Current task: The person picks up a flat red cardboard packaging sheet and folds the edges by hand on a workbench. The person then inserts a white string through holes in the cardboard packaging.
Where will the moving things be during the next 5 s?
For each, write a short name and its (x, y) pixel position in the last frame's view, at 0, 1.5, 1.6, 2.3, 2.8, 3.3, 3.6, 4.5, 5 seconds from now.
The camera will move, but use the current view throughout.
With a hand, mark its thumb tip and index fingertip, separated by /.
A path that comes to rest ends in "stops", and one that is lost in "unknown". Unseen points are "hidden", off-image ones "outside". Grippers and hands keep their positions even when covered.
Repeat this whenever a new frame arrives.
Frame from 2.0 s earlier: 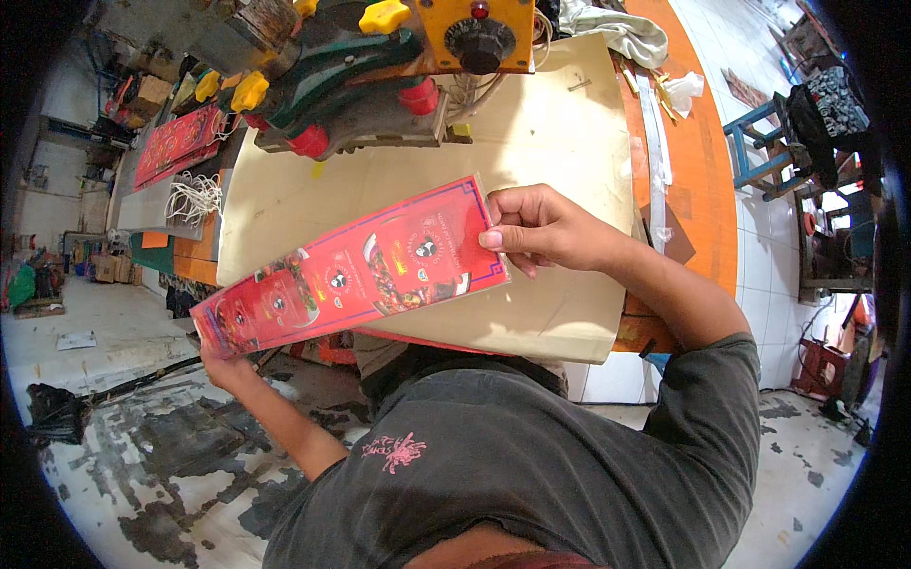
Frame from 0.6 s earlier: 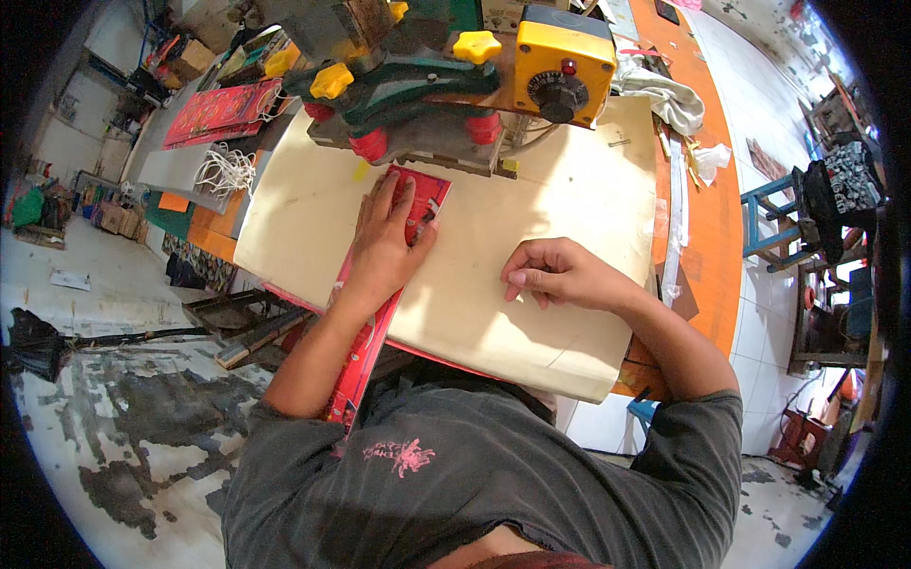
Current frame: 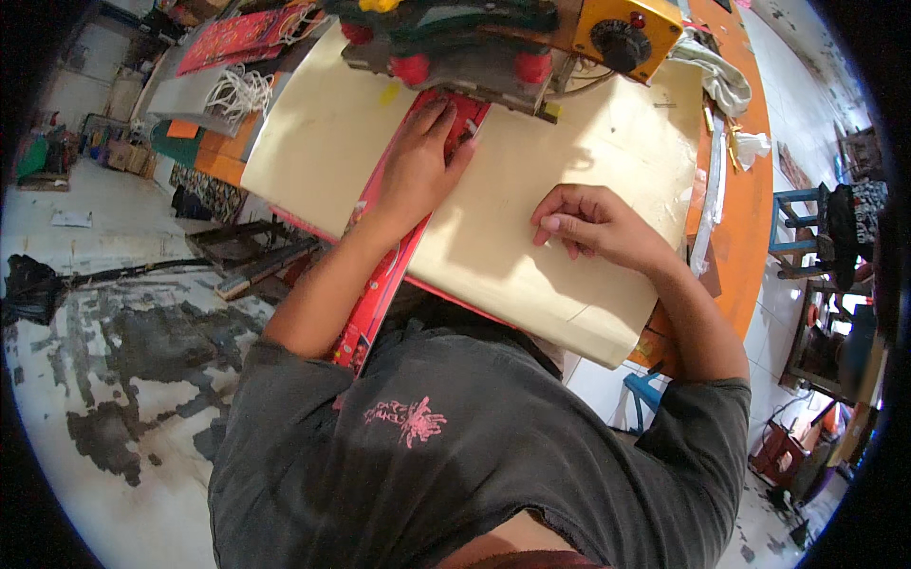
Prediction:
long red printed package in clear sleeve with white string: (387, 263) (406, 271) (406, 272) (407, 271) (408, 268) (395, 270) (372, 256) (365, 258) (362, 257)
left hand: (472, 145)/(449, 109) (481, 137)/(456, 102) (480, 138)/(457, 103) (483, 136)/(460, 105) (486, 136)/(463, 105) (470, 153)/(459, 124) (451, 195)/(453, 165) (446, 203)/(452, 171) (447, 202)/(452, 170)
right hand: (547, 222)/(538, 226) (553, 215)/(547, 218) (553, 216)/(547, 218) (555, 216)/(549, 218) (555, 218)/(549, 220) (549, 222)/(543, 222) (548, 230)/(544, 232) (552, 250)/(558, 248) (552, 250)/(558, 248)

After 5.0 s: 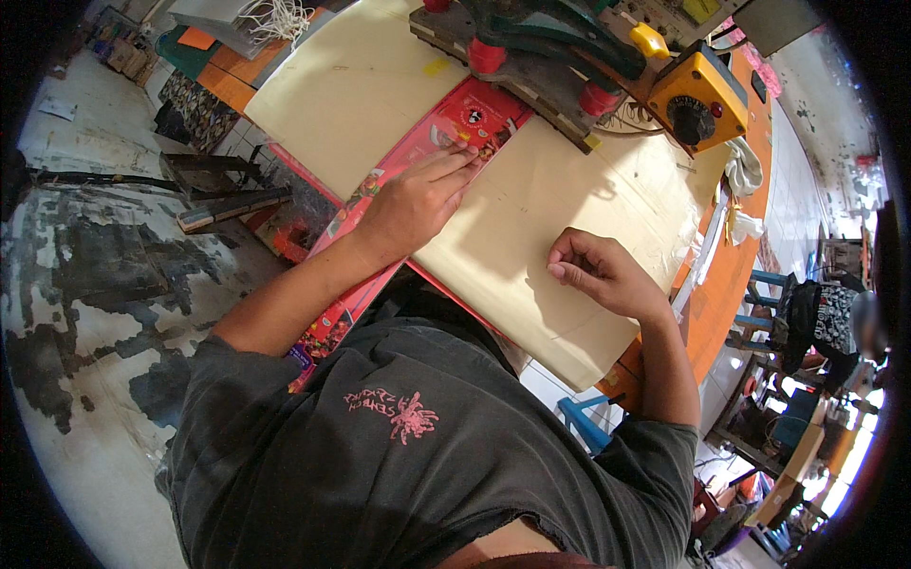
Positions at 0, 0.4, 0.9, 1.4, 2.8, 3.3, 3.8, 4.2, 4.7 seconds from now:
long red printed package in clear sleeve with white string: (359, 225) (358, 224) (359, 224) (359, 223) (362, 222) (393, 228) (395, 229) (397, 229) (371, 204)
left hand: (462, 193)/(478, 163) (461, 192)/(477, 164) (459, 194)/(479, 164) (460, 193)/(478, 164) (466, 193)/(479, 157) (497, 157)/(491, 106) (495, 160)/(476, 95) (498, 163)/(483, 95) (512, 257)/(551, 198)
right hand: (555, 270)/(558, 268) (555, 270)/(558, 270) (556, 269)/(559, 268) (556, 270)/(559, 268) (555, 270)/(559, 269) (555, 270)/(559, 269) (556, 269)/(557, 270) (557, 272)/(557, 270) (596, 213)/(599, 201)

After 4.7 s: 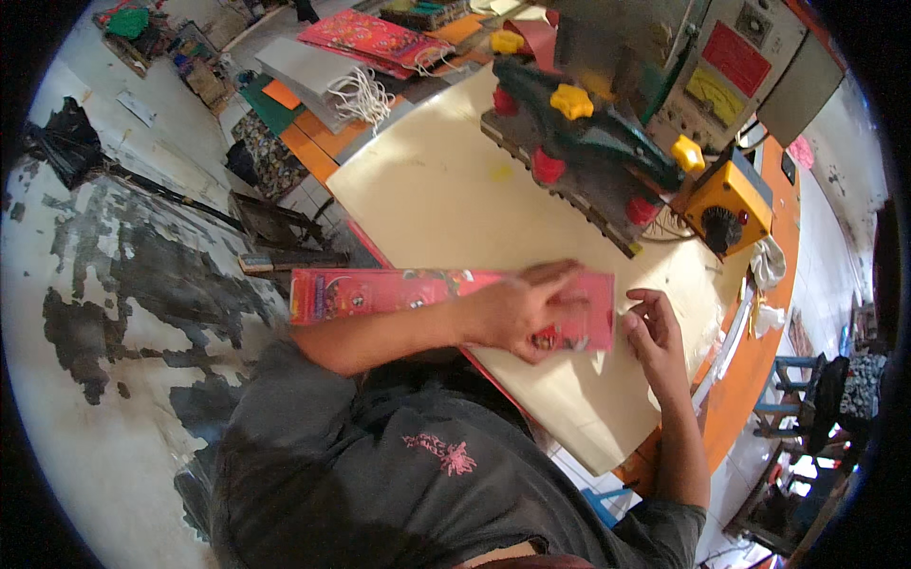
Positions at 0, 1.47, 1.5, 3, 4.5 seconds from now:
long red printed package in clear sleeve with white string: (434, 292) (477, 287) (477, 287) (464, 312) (459, 272)
left hand: (552, 353)/(591, 302) (543, 358)/(604, 325) (543, 358)/(604, 326) (567, 373)/(610, 330) (535, 332)/(594, 296)
right hand: (629, 317)/(633, 306) (637, 307)/(632, 308) (636, 308)/(631, 310) (639, 320)/(654, 319) (619, 334)/(616, 340)

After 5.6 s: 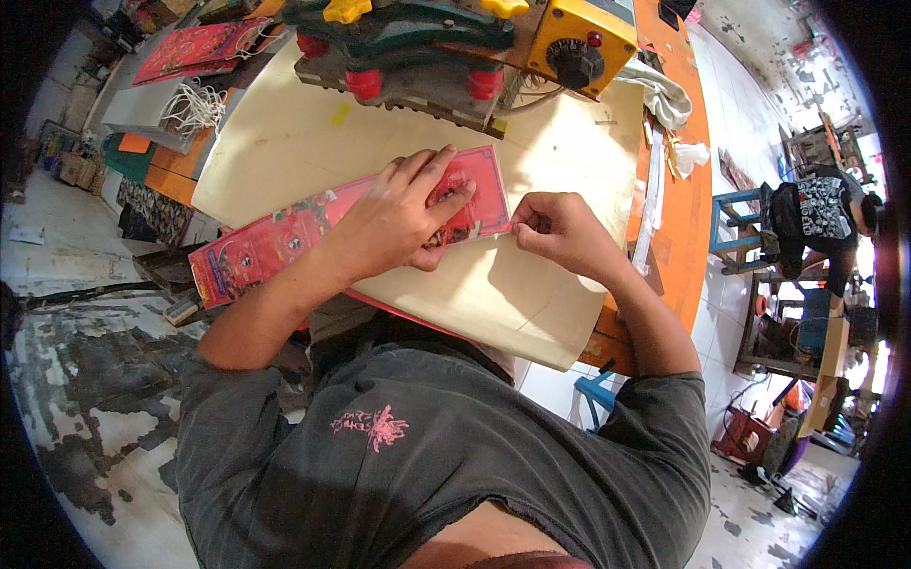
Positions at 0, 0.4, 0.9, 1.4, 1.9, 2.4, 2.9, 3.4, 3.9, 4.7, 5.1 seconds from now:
long red printed package in clear sleeve with white string: (327, 228) (327, 229) (320, 236) (311, 218) (319, 215) (320, 228) (322, 220) (323, 221) (322, 209) (187, 217) (145, 88)
left hand: (432, 247)/(471, 186) (434, 244)/(474, 184) (420, 268)/(466, 214) (405, 275)/(461, 224) (399, 268)/(459, 217) (395, 300)/(464, 262) (388, 301)/(463, 256) (407, 307)/(480, 263) (403, 272)/(401, 235) (103, 178)/(119, 157) (133, 82)/(144, 77)
right hand: (517, 230)/(523, 231) (526, 224)/(530, 217) (552, 189)/(561, 181) (560, 182)/(560, 174) (500, 229)/(495, 230) (595, 144)/(596, 142) (542, 260)/(524, 249) (501, 236)/(504, 255) (517, 218)/(511, 235) (494, 254)/(478, 250) (494, 247)/(482, 244)

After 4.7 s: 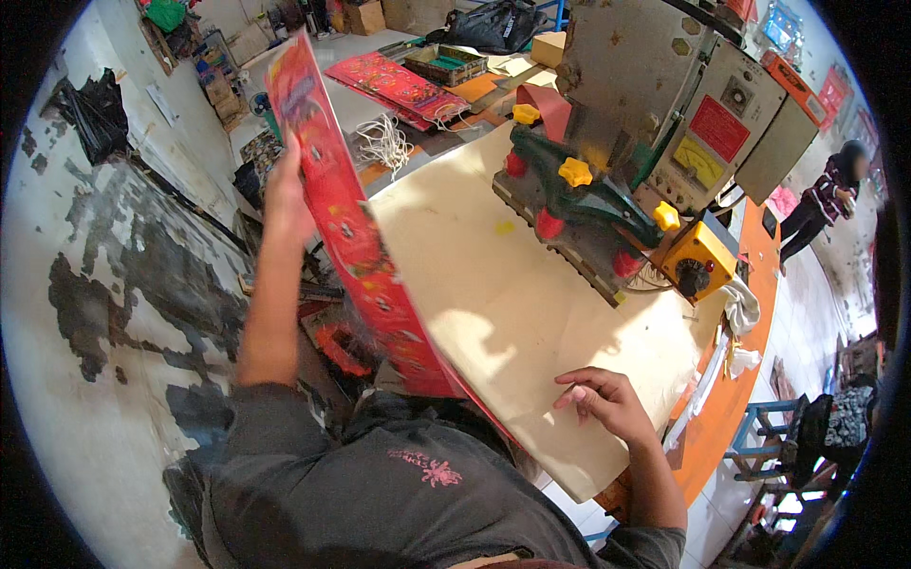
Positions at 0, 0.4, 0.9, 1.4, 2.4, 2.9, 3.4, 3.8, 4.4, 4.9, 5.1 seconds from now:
long red printed package in clear sleeve with white string: (349, 228) (362, 97) (386, 83) (373, 93) (383, 55) (398, 83) stops
long red printed package in clear sleeve with white string: (356, 117) (356, 117) (356, 117) (356, 117) (356, 117) (356, 117) (356, 117) (325, 99) (330, 100) (307, 74) (296, 68)
left hand: (295, 139)/(313, 133) (353, 82)/(360, 83) (406, 62)/(405, 50) (457, 128)/(437, 106) (408, 61)/(383, 55) (402, 81)/(392, 76) (365, 134)/(351, 123) (362, 129)/(351, 120) (344, 117)/(340, 111) (283, 72)/(281, 63) (264, 61)/(261, 50)

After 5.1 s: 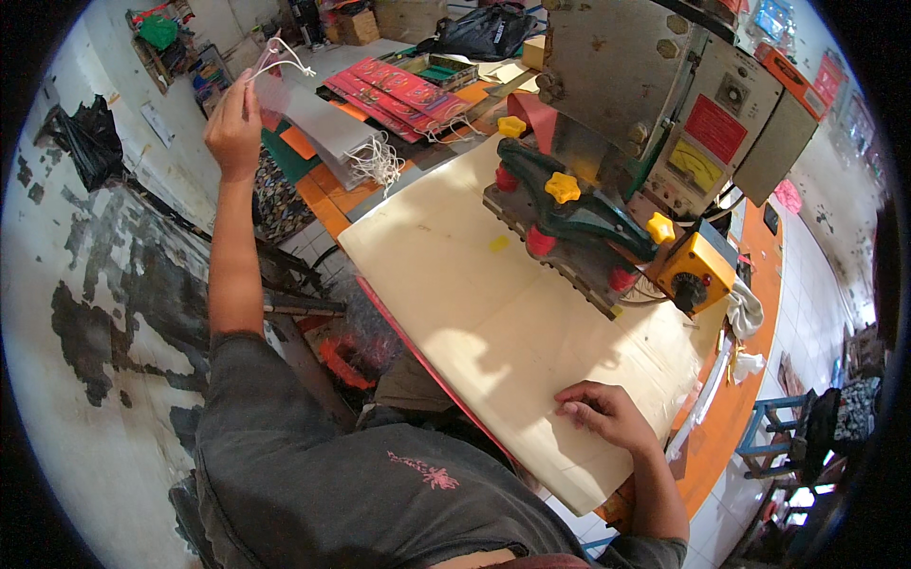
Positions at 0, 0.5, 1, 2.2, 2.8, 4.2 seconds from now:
long red printed package in clear sleeve with white string: (279, 94) (292, 150) outside (367, 281) (343, 241) (487, 363)
left hand: (251, 84)/(248, 73) (265, 136)/(272, 107) (410, 239)/(428, 195) (291, 62)/(308, 59) (199, 88)/(214, 88) (527, 419)/(573, 375)
right hand: (570, 406)/(562, 401) (569, 407)/(561, 399) (567, 407)/(560, 399) (560, 420)/(550, 403) (563, 456)/(544, 389) (581, 395)/(565, 405)

